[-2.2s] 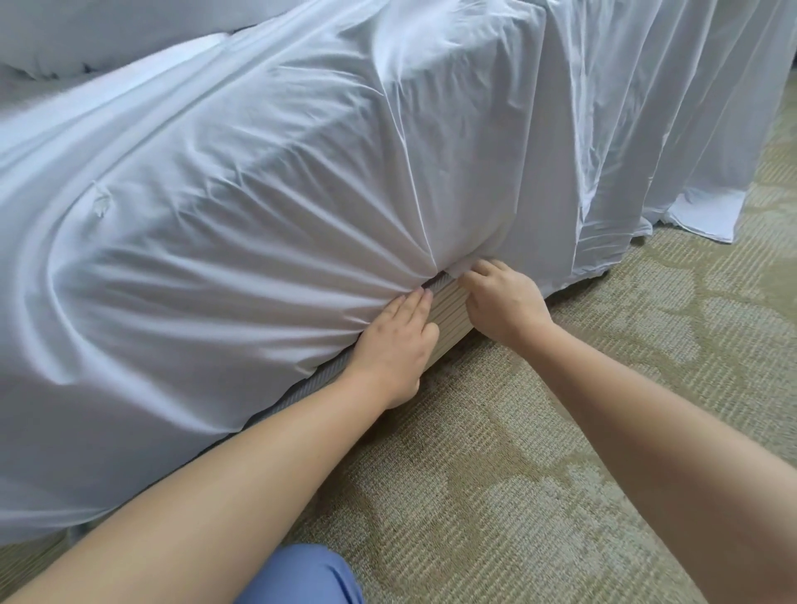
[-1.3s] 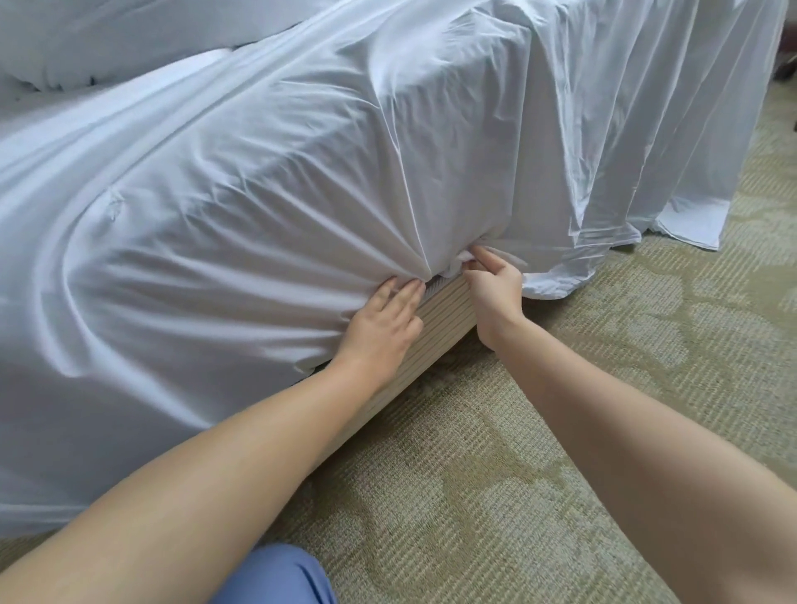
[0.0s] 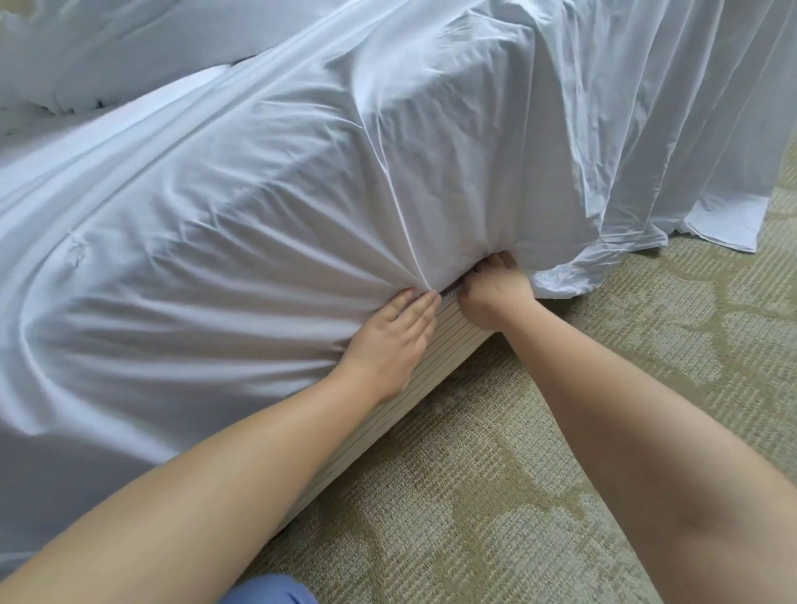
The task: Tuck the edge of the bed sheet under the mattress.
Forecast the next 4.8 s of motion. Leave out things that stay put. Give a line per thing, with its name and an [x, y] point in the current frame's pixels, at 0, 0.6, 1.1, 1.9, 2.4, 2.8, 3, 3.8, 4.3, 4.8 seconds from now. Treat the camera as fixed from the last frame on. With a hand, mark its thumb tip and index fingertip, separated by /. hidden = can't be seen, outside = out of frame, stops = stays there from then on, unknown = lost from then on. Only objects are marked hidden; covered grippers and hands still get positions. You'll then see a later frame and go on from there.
white bed sheet: [349, 205] [370, 190] [394, 172] [444, 136] [423, 149] [449, 143] [464, 139] [503, 118] [495, 121] [495, 120]
left hand: [417, 348]/[444, 302] [430, 325]/[459, 274] [459, 302]/[488, 218] [492, 264]/[509, 205] [514, 257]/[541, 170] [530, 245]/[555, 175] [533, 241]/[563, 175] [544, 231]/[582, 167] [536, 232]/[570, 171] [545, 213]/[556, 179]
right hand: [461, 284]/[464, 270] [494, 304]/[475, 258] [498, 257]/[497, 256] [566, 258]/[533, 234] [543, 242]/[530, 218] [542, 228]/[532, 210] [547, 225]/[530, 215] [582, 179]/[577, 185] [565, 256]/[559, 217] [549, 211]/[539, 188]

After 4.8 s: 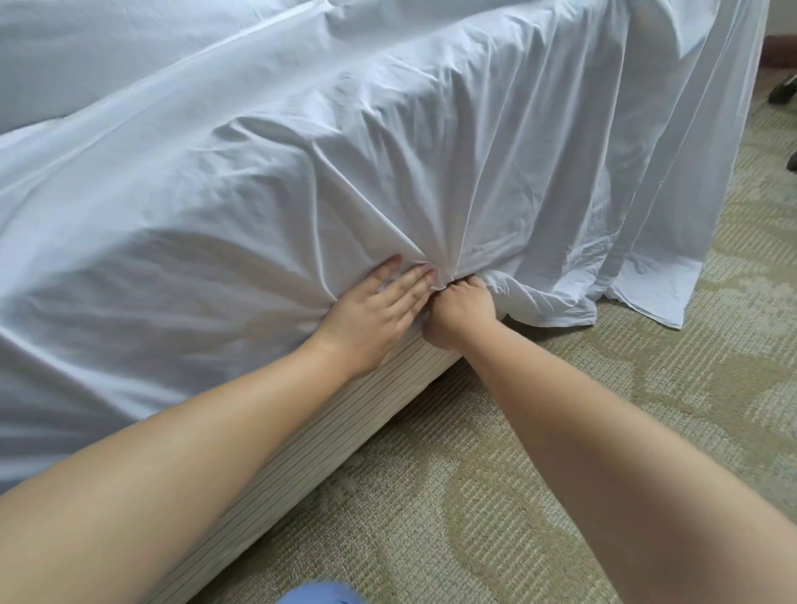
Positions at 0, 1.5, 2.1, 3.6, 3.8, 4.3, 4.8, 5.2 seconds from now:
white bed sheet: [355, 205] [370, 196] [375, 198] [380, 185] [378, 188] [386, 181] stops
left hand: [400, 325]/[422, 278] [425, 299]/[450, 251] [444, 299]/[479, 261] [436, 290]/[453, 254] [440, 278]/[454, 252] [445, 278]/[456, 253] [441, 278]/[458, 251] [446, 288]/[475, 247]
right hand: [427, 305]/[423, 273] [445, 295]/[431, 254] [499, 308]/[487, 295] [466, 304]/[482, 248] [463, 297]/[478, 247] [462, 303]/[476, 254] [459, 253]/[461, 238] [481, 285]/[475, 236]

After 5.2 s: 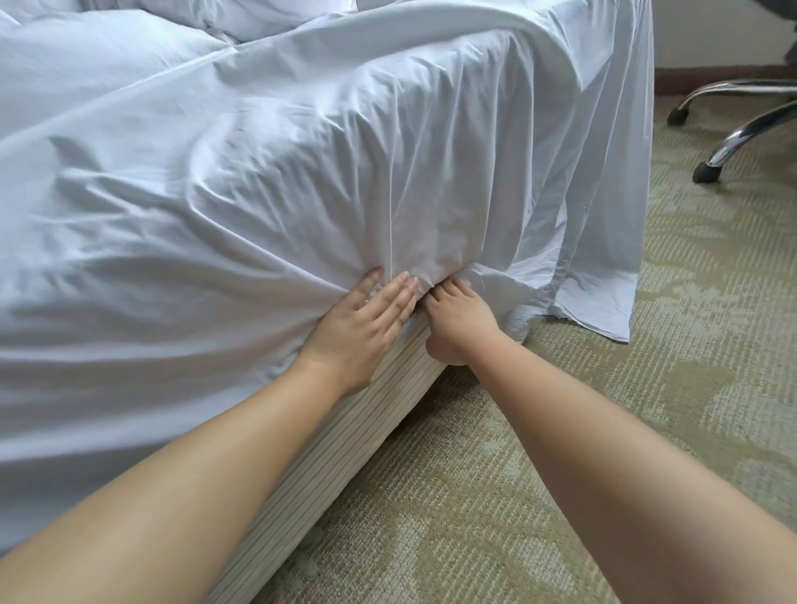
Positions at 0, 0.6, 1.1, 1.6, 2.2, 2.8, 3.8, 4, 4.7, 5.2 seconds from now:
white bed sheet: [311, 224] [311, 219] [331, 210] [377, 185] [392, 168] [370, 186] [333, 200] [348, 200] [410, 168] [415, 167]
left hand: [387, 338]/[414, 289] [413, 318]/[427, 242] [425, 314]/[441, 235] [443, 290]/[466, 230] [432, 282]/[457, 239] [439, 292]/[464, 247] [461, 275]/[483, 238] [466, 269]/[477, 238] [470, 275]/[468, 265] [494, 281]/[491, 242]
right hand: [427, 326]/[416, 276] [424, 297]/[412, 267] [467, 303]/[440, 263] [485, 279]/[458, 258] [504, 269]/[471, 236] [519, 282]/[480, 248] [504, 282]/[500, 270] [483, 274]/[504, 264] [517, 271]/[508, 234] [510, 240]/[494, 225]

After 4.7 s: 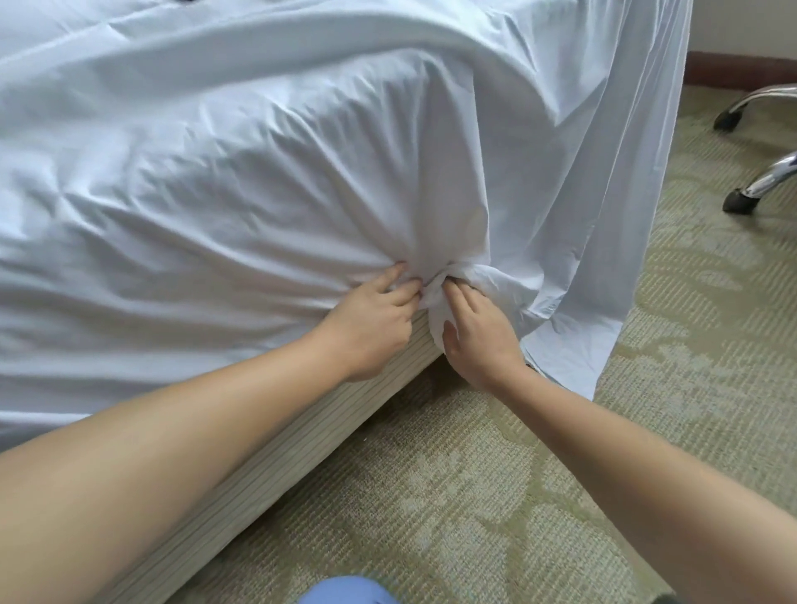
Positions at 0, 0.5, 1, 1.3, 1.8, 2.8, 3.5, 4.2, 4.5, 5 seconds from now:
white bed sheet: [330, 199] [333, 201] [335, 189] [349, 189] [346, 153] [313, 151] [309, 167] [337, 172] [345, 156] [356, 164]
left hand: [386, 339]/[391, 322] [408, 355]/[417, 302] [393, 341]/[414, 288] [426, 289]/[444, 249] [443, 239]/[449, 208] [401, 188]/[393, 205] [412, 265]/[398, 288] [419, 298]/[433, 275] [412, 289]/[400, 284] [431, 278]/[435, 270]
right hand: [452, 333]/[449, 286] [445, 299]/[436, 270] [441, 278]/[436, 270] [471, 286]/[458, 270] [505, 260]/[495, 275] [475, 242]/[477, 253] [478, 233]/[480, 253] [467, 288]/[455, 274] [447, 273]/[441, 257] [459, 295]/[454, 268]

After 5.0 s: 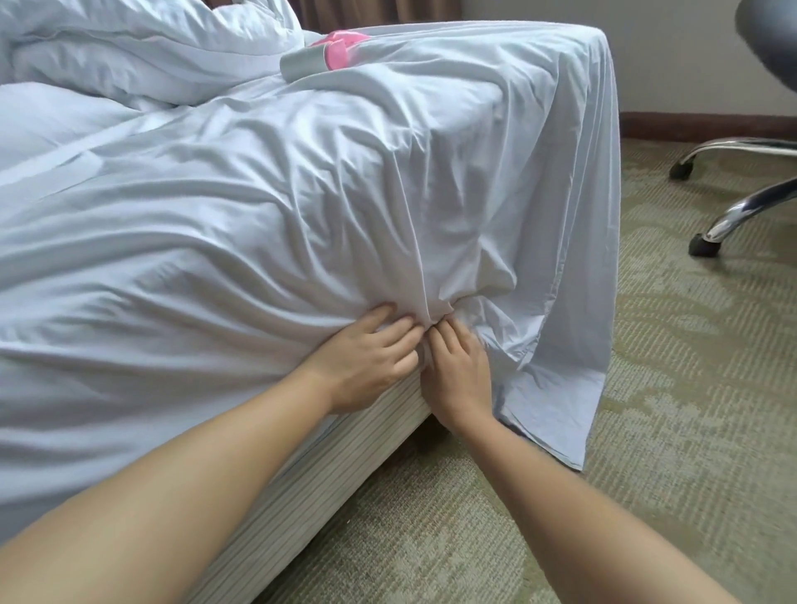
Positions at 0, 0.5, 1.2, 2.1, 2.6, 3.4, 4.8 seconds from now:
white bed sheet: [318, 249] [321, 242] [343, 240] [355, 219] [358, 225] [352, 215] [389, 200]
left hand: [394, 357]/[401, 345] [404, 334]/[416, 305] [419, 344]/[420, 323] [420, 328]/[435, 280] [415, 330]/[432, 287] [454, 307]/[470, 266] [454, 292]/[436, 301]
right hand: [430, 366]/[423, 338] [457, 319]/[451, 316] [441, 327]/[435, 309] [472, 338]/[500, 285] [495, 276]/[492, 271] [499, 285]/[476, 277] [484, 313]/[516, 276]

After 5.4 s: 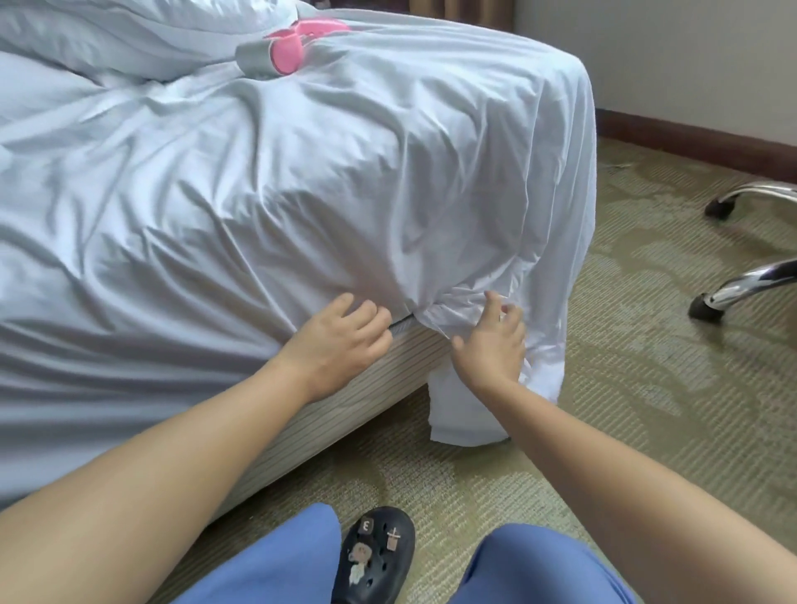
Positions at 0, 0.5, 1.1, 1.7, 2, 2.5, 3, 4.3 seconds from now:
white bed sheet: [305, 224] [233, 236] [245, 234] [266, 237] [279, 232] [314, 225] [321, 216] [333, 207]
left hand: [342, 343]/[353, 335] [236, 320]/[232, 333] [283, 321]/[285, 329] [325, 351]/[335, 351] [346, 352]/[354, 349] [378, 343]/[397, 315] [390, 338]/[421, 314] [426, 353]/[433, 295]
right hand: [464, 334]/[483, 298] [365, 283]/[384, 278] [407, 306]/[396, 303] [429, 311]/[456, 294] [431, 312]/[449, 293] [428, 315]/[430, 292] [433, 310]/[436, 285] [444, 306]/[435, 288]

